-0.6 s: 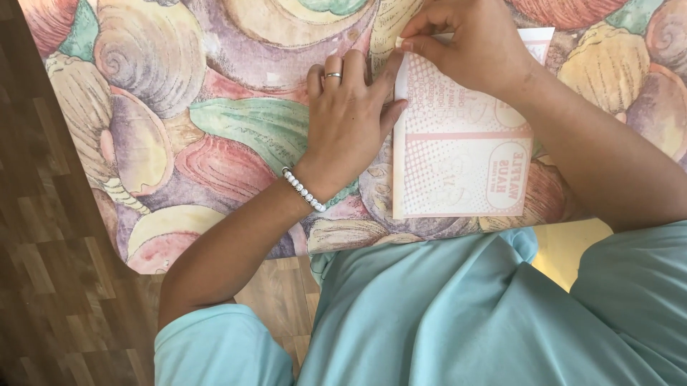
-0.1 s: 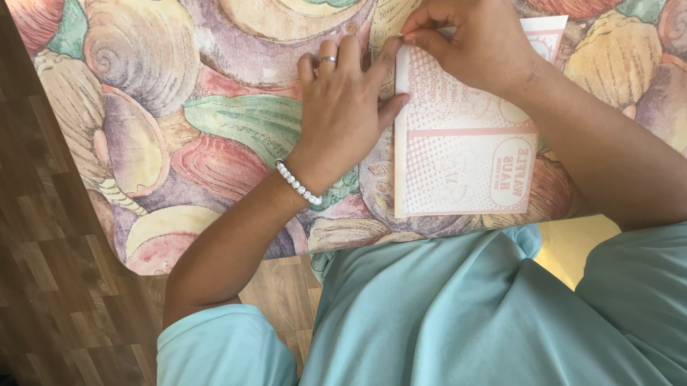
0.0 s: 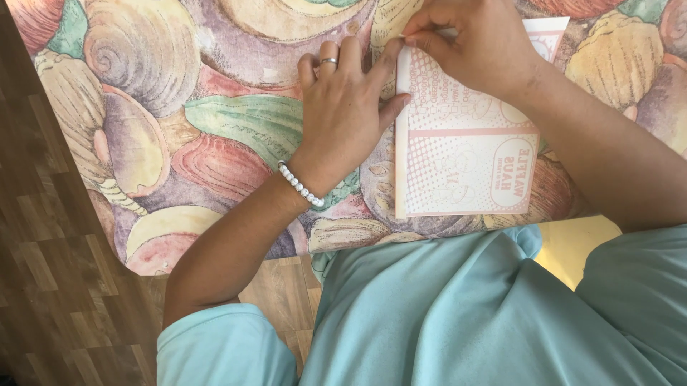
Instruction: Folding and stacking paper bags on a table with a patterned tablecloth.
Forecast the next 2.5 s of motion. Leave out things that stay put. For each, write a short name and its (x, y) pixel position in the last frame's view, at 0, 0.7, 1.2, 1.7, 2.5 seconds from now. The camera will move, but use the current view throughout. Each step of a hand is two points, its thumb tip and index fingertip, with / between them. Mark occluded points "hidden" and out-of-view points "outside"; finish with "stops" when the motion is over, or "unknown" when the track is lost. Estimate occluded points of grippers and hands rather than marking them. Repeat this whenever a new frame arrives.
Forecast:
left hand: (413, 94)/(397, 39) (408, 91)/(399, 39) (406, 93)/(398, 32) (407, 94)/(396, 30) (388, 81)/(428, 19)
right hand: (406, 32)/(409, 33) (431, 47)/(443, 60) (444, 49)/(440, 54) (438, 50)/(438, 55) (449, 47)/(449, 55)

